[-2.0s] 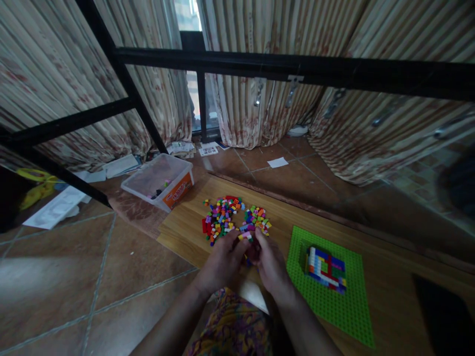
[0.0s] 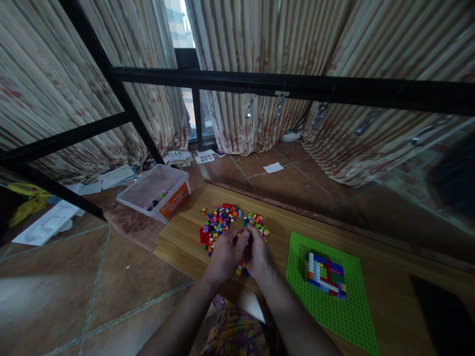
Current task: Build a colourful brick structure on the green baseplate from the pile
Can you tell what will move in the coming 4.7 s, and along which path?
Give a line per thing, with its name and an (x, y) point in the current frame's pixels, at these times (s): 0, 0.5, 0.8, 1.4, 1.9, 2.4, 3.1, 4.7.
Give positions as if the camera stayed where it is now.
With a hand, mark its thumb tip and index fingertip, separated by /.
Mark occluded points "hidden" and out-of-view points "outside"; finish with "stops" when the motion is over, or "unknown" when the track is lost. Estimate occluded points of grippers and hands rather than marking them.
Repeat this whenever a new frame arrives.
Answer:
small light blue brick: hidden hidden hidden hidden hidden hidden (234, 232) (243, 255)
left hand: (250, 234)/(249, 243) (239, 233)/(239, 242) (240, 247)/(239, 251) (227, 249)/(228, 255) (225, 251)/(226, 255) (227, 242)/(227, 238) (206, 220)/(213, 217) (226, 254)/(226, 266)
right hand: (247, 223)/(244, 235) (246, 229)/(241, 238) (239, 247)/(238, 251) (239, 225)/(238, 226) (236, 230)/(229, 231) (229, 223)/(225, 226) (237, 233)/(233, 234) (242, 256)/(240, 250)

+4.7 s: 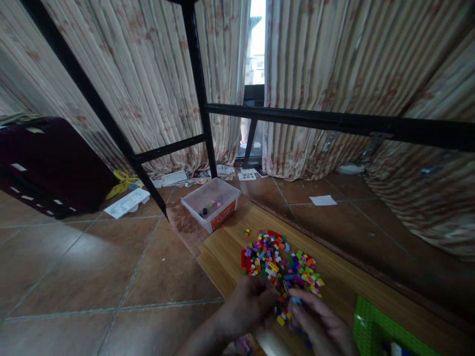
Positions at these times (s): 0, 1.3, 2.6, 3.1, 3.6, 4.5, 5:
red brick: hidden hidden (274, 236) (333, 349) outside (309, 319) (303, 291)
left hand: (279, 291)/(276, 306) (251, 234)/(249, 226) stops
right hand: (298, 302)/(290, 291) (290, 242)/(283, 234) (280, 240)/(277, 239) outside outside (327, 335)/(315, 326) (312, 295)/(303, 288)

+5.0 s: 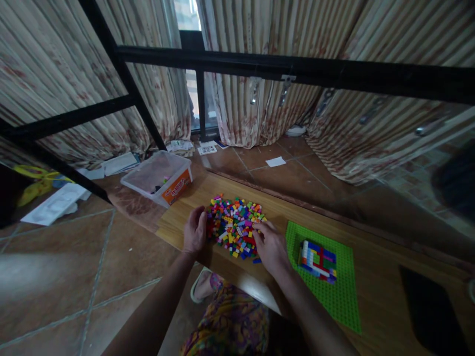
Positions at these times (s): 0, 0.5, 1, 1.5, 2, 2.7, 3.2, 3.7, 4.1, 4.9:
yellow brick: hidden hidden hidden hidden hidden (228, 217) (264, 258) (337, 292) (335, 281) (331, 274)
left hand: (206, 214)/(205, 208) (205, 213)/(205, 208) (205, 213)/(205, 208) (206, 213)/(205, 208) (206, 213)/(206, 208) (205, 214)/(206, 209) (204, 212)/(204, 208) (204, 212)/(203, 207) (253, 232)/(249, 219) (304, 283)/(319, 272)
right hand: (255, 232)/(249, 229) (222, 238)/(222, 239) (225, 238)/(224, 235) (226, 236)/(225, 235) (234, 229)/(228, 229) (229, 219)/(228, 219) (272, 257)/(265, 264) (353, 299)/(343, 294) (351, 293)/(340, 285) (346, 277)/(337, 279)

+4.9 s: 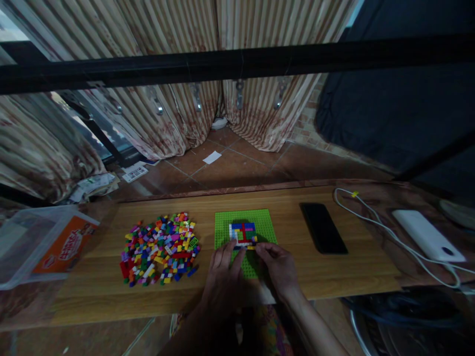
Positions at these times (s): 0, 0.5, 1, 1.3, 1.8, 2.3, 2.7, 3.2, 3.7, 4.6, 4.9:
dark blue brick: (192, 272) (192, 272) (192, 272) (192, 272) (192, 272) (192, 272) (192, 272) (192, 272) (196, 273) (232, 263) (196, 271)
left hand: (237, 268)/(245, 250) (238, 268)/(246, 249) (243, 268)/(248, 248) (242, 265)/(248, 248) (242, 266)/(249, 248) (229, 271)/(234, 247) (182, 301)/(185, 277) (139, 312)/(138, 292) (154, 311)/(157, 294) (201, 297)/(208, 279) (175, 311)/(182, 294)
right hand: (256, 246)/(257, 248) (256, 243)/(259, 247) (255, 243)/(257, 247) (254, 243)/(255, 248) (255, 245)/(257, 248) (271, 243)/(269, 247) (255, 253)/(254, 253) (247, 256)/(247, 254) (194, 277)/(188, 278) (233, 266)/(229, 264) (200, 272)/(196, 276)

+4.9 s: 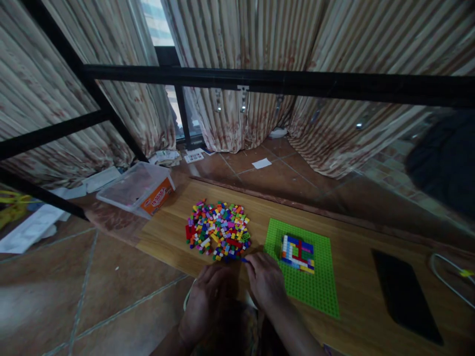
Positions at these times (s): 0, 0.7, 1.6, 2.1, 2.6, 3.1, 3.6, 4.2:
left hand: (225, 284)/(233, 274) (232, 286)/(243, 270) (224, 281)/(236, 271) stops
right hand: (249, 263)/(244, 264) (243, 237)/(240, 234) (233, 235)/(230, 233) (226, 234)/(224, 235) (234, 239)/(231, 237) (232, 235)/(229, 238) (232, 225)/(230, 225) (230, 226)/(228, 230)

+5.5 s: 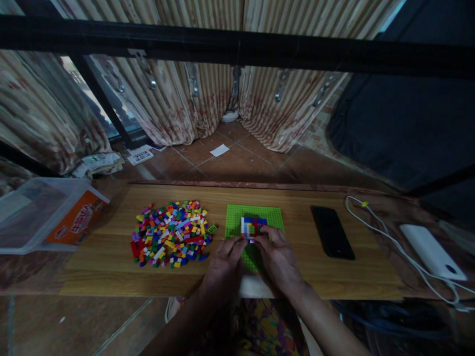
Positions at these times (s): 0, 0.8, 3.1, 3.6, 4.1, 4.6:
lime green window piece: (212, 229) (212, 229) (212, 229) (212, 229) (212, 229) (189, 208)
left hand: (240, 259)/(248, 242) (240, 260)/(249, 241) (184, 312)/(196, 303) (105, 241)/(110, 229) (116, 227)/(119, 221) (118, 227)/(120, 220)
right hand: (258, 242)/(252, 242) (260, 250)/(254, 240) (247, 217)/(250, 224) (250, 218)/(253, 225) (213, 213)/(212, 215) (189, 213)/(189, 212)

